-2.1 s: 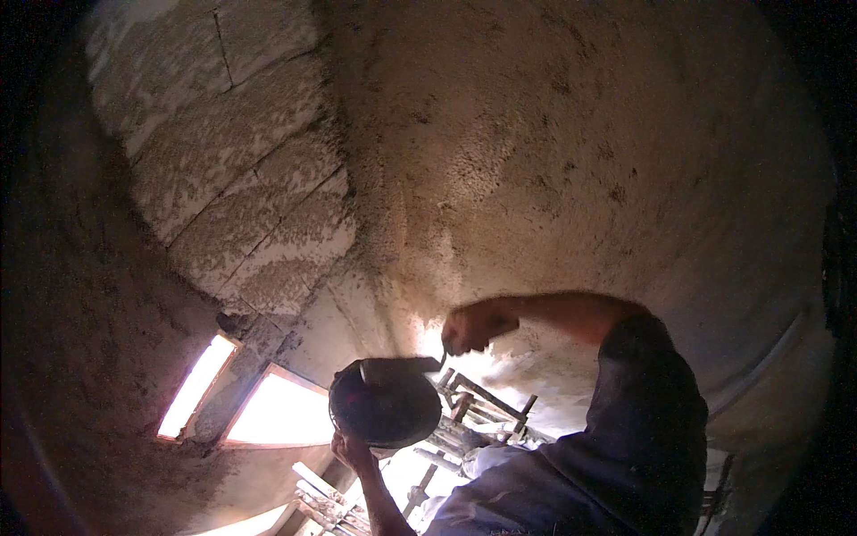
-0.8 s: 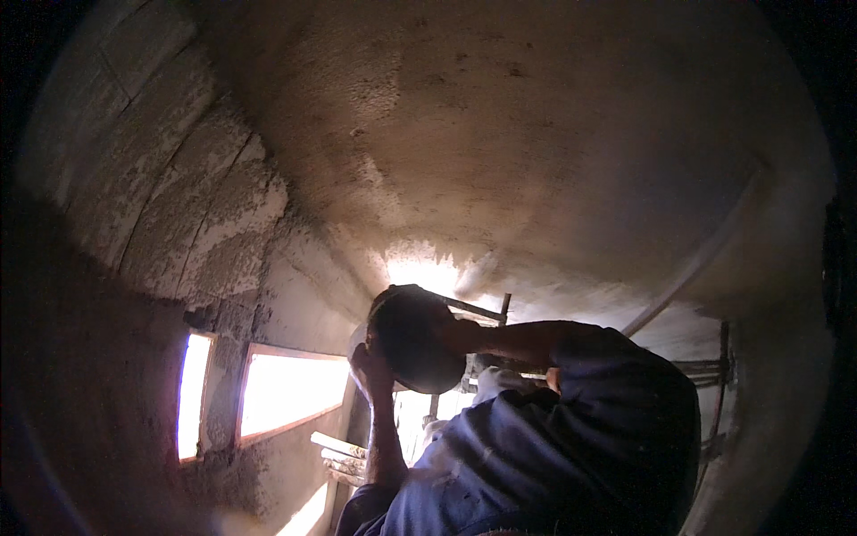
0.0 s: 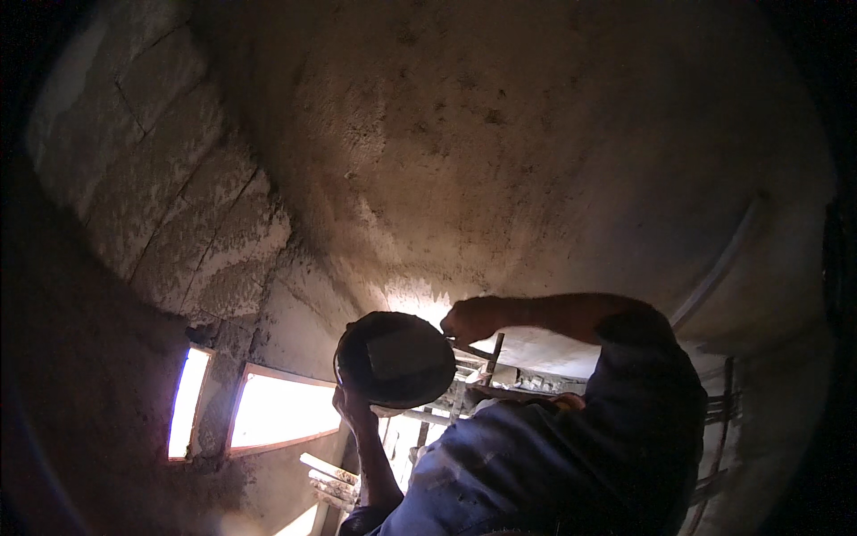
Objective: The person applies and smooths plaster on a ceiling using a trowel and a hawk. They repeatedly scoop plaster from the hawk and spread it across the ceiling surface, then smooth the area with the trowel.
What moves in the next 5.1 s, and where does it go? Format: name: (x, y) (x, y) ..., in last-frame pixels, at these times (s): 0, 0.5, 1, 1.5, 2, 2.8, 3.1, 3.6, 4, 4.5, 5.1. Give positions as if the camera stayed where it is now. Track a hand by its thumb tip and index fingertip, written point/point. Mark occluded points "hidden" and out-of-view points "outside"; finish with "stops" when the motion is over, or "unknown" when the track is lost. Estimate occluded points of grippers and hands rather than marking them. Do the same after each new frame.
dark plaster bucket: (394, 363) (381, 383) (421, 348) (430, 343) (408, 357) (427, 338) (425, 342) (425, 344) (400, 337) (372, 363) (398, 359)
wooden-handled steel trowel: (415, 351) (457, 153) (457, 213) (456, 270) (454, 323) hidden hidden hidden (419, 332) (409, 118) hidden
left hand: (347, 375)/(358, 384) (336, 388)/(348, 407) (379, 340)/(378, 361) (380, 335)/(383, 346) (360, 359)/(371, 368) (380, 325)/(381, 348) (385, 321)/(384, 345) (383, 328)/(383, 346) (347, 345)/(357, 353) (316, 377)/(330, 381) (347, 362)/(349, 374)
right hand: (458, 345)/(451, 337) (484, 184)/(490, 186) (445, 352)/(443, 343) (457, 371)/(458, 364) (508, 315)/(504, 308) (452, 345)/(453, 336) (450, 339)/(452, 334) (455, 368)/(454, 363) (453, 336)/(451, 325) (391, 161)/(383, 164) (420, 367)/(418, 362)

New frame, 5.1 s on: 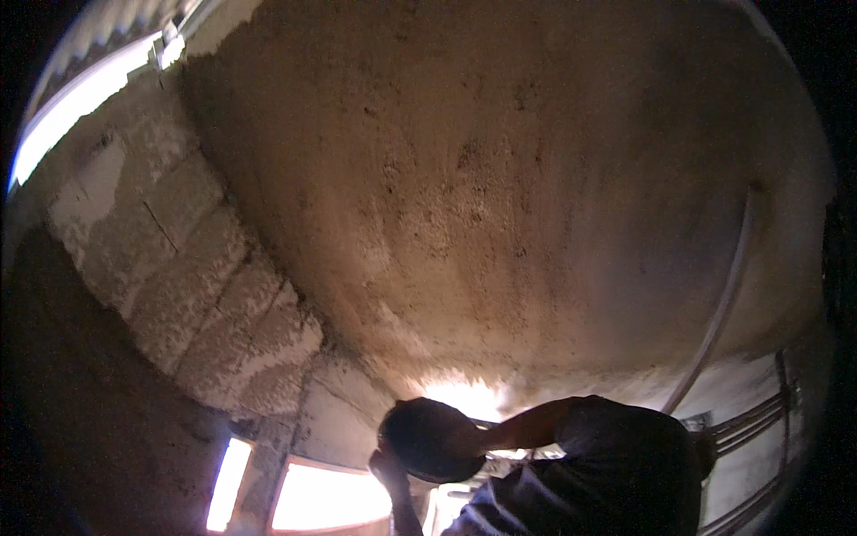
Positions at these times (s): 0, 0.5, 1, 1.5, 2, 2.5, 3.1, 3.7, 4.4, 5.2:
dark plaster bucket: (431, 441) (455, 434) (423, 436) (395, 459) (435, 452) (451, 440) (428, 463) (409, 501) (435, 451) (435, 471)
wooden-handled steel trowel: hidden hidden (436, 419) (388, 265) hidden hidden (456, 457) (454, 384) (456, 425) (457, 472)
left hand: (383, 446)/(385, 457) (404, 430)/(408, 443) (367, 449)/(380, 449) (350, 477)/(358, 473) (393, 451)/(399, 469) (433, 436)/(433, 450) (393, 484)/(404, 485) (379, 517)/(385, 518) (420, 458)/(423, 472) (403, 489)/(410, 490)
right hand: (456, 447)/(455, 443) (472, 447)/(471, 441) (469, 415)/(463, 406) (368, 268)/(365, 275) (468, 456)/(469, 449) (487, 458)/(489, 452) (480, 460)/(477, 452) (474, 396)/(481, 392) (476, 459)/(477, 455) (483, 471)/(481, 466)

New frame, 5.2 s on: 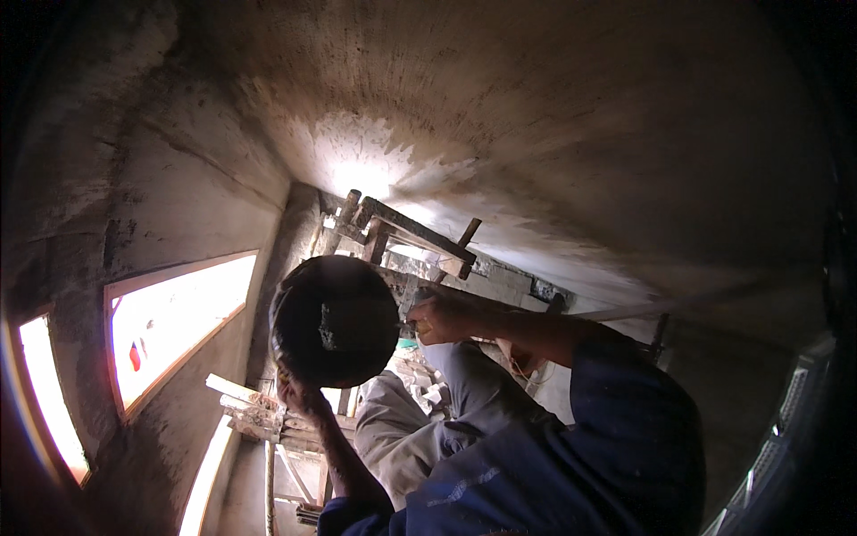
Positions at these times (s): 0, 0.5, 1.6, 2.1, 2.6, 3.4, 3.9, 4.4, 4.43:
dark plaster bucket: (335, 322) (302, 343) (333, 261) (322, 259) (319, 267) (311, 264) (278, 272) (291, 258) (292, 254)
wooden-handled steel trowel: (372, 327) (434, 210) hidden hidden hidden (345, 260) (451, 183) (411, 210) (408, 212)
left hand: (284, 361)/(292, 356) (263, 379)/(265, 375) (289, 272)/(295, 281) (269, 267)/(278, 272) (275, 278)/(284, 278) (259, 284)/(270, 280) (235, 303)/(242, 292) (244, 275)/(253, 280) (244, 274)/(254, 280)
right hand: (419, 335)/(413, 324) (460, 242)/(459, 236) (353, 279)/(344, 272) (337, 266)/(331, 262) (348, 273)/(340, 265) (367, 269)/(358, 253) (456, 195)/(450, 185) (354, 251)/(358, 247) (348, 250)/(352, 245)

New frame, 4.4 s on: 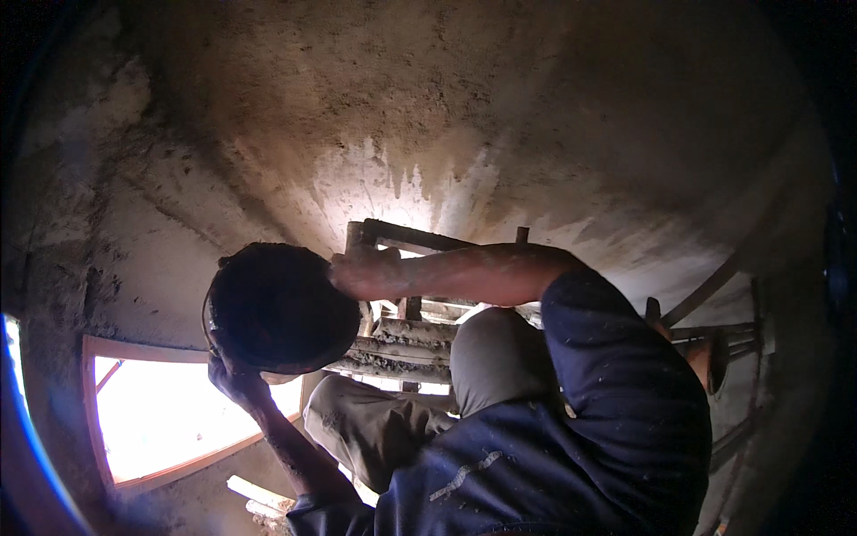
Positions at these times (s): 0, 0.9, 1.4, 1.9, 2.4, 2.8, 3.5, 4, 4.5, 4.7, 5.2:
dark plaster bucket: (283, 310) (275, 332) (264, 339) (312, 282) (303, 284) (294, 296) (306, 284) (298, 279) (306, 270) stops
wooden-handled steel trowel: (414, 214) (323, 308) (358, 203) hidden hidden hidden (502, 174) hidden hidden hidden hidden
left hand: (220, 333)/(238, 346) (214, 367)/(231, 361) (204, 375)/(218, 365) (237, 305)/(257, 311) (268, 294)/(275, 310) (237, 306)/(255, 320) (224, 308)/(244, 310) (230, 278)/(246, 295) (249, 271)/(251, 282) (259, 271)/(259, 277) (265, 267)/(258, 263)
right hand: (353, 292)/(359, 286) (379, 297)/(368, 284) (407, 226)/(402, 214) (354, 299)/(353, 284) (358, 311)/(357, 312) (372, 294)/(371, 295) (503, 193)/(496, 190) (395, 255)/(385, 240) (365, 284)/(355, 272) (367, 294)/(359, 281) (357, 313)/(348, 302)

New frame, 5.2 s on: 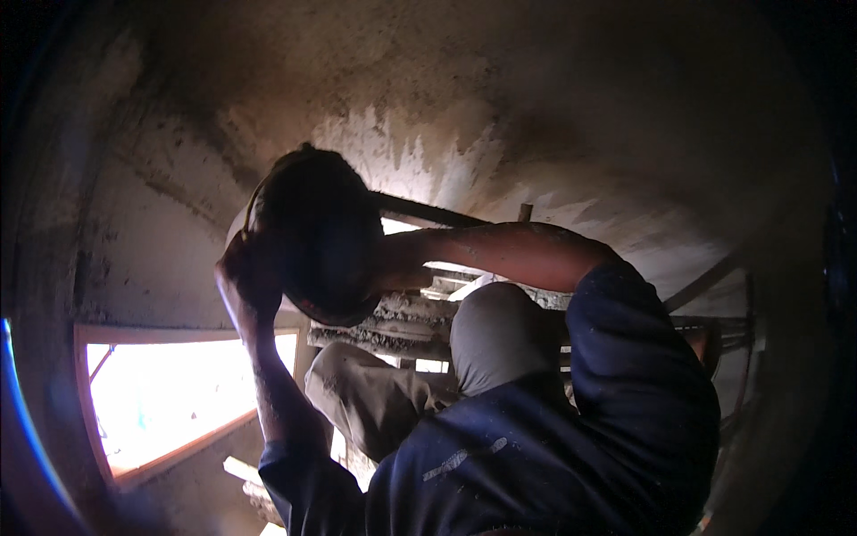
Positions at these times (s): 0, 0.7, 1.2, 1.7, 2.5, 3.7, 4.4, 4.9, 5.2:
dark plaster bucket: (312, 237) (306, 244) (306, 243) (315, 240) (305, 248) (308, 245) (304, 253) (309, 246) (308, 247)
wooden-handled steel trowel: hidden (405, 283) (493, 68) (466, 78) (456, 240) (483, 109) (407, 103) (434, 44) (424, 86)
left hand: (265, 237)/(257, 233) (222, 247)/(241, 261) (219, 245)/(240, 255) (221, 245)/(241, 247) (213, 249)/(229, 247) (218, 250)/(239, 263) (218, 262)/(237, 280) stops
right hand: (359, 285)/(350, 273) (481, 267)/(463, 253) (511, 100)/(507, 84) (498, 90)/(493, 71) (523, 224)/(508, 214) (532, 115)/(528, 100) (452, 101)/(451, 88) (464, 59)/(464, 39) (472, 92)/(468, 72)

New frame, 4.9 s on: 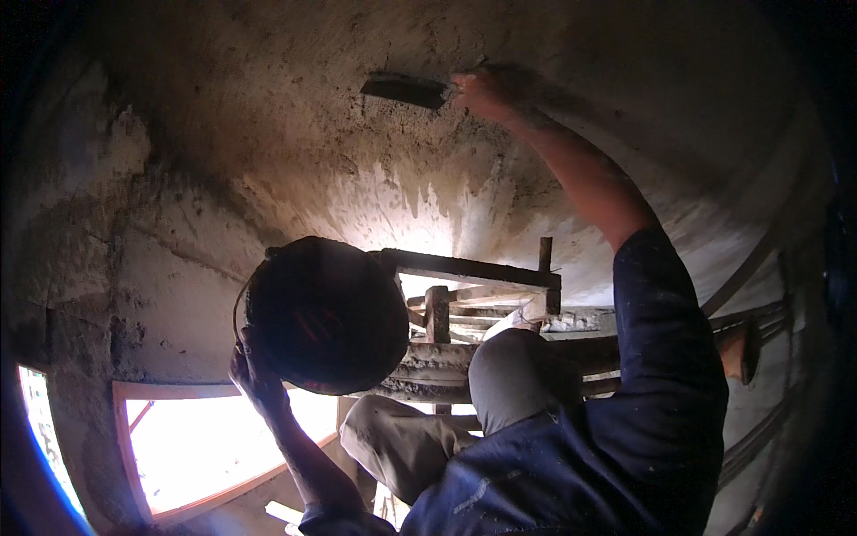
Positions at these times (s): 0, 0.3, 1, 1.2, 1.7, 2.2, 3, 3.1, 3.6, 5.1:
dark plaster bucket: (325, 316) (325, 316) (326, 320) (329, 314) (331, 317) (323, 322) (325, 332) stops
wooden-handled steel trowel: (420, 91) (414, 142) (369, 170) (344, 171) (393, 146) (485, 112) (305, 324) (322, 273) (382, 185) (300, 297)
left hand: (243, 332)/(265, 348) (242, 336)/(264, 348) (243, 346)/(263, 354) (246, 343)/(264, 351) (247, 345)/(264, 351) (246, 343)/(268, 354) (247, 367)/(271, 373) (251, 368)/(274, 375) (255, 363)/(279, 373) (258, 380)/(266, 373)
right hand: (453, 101)/(449, 81) (462, 139)/(454, 119) (400, 171)/(402, 158) (372, 184)/(371, 169) (412, 169)/(415, 152) (519, 132)/(519, 120) (370, 297)/(369, 286) (372, 252)/(371, 253) (412, 169)/(414, 165) (366, 258)/(348, 242)

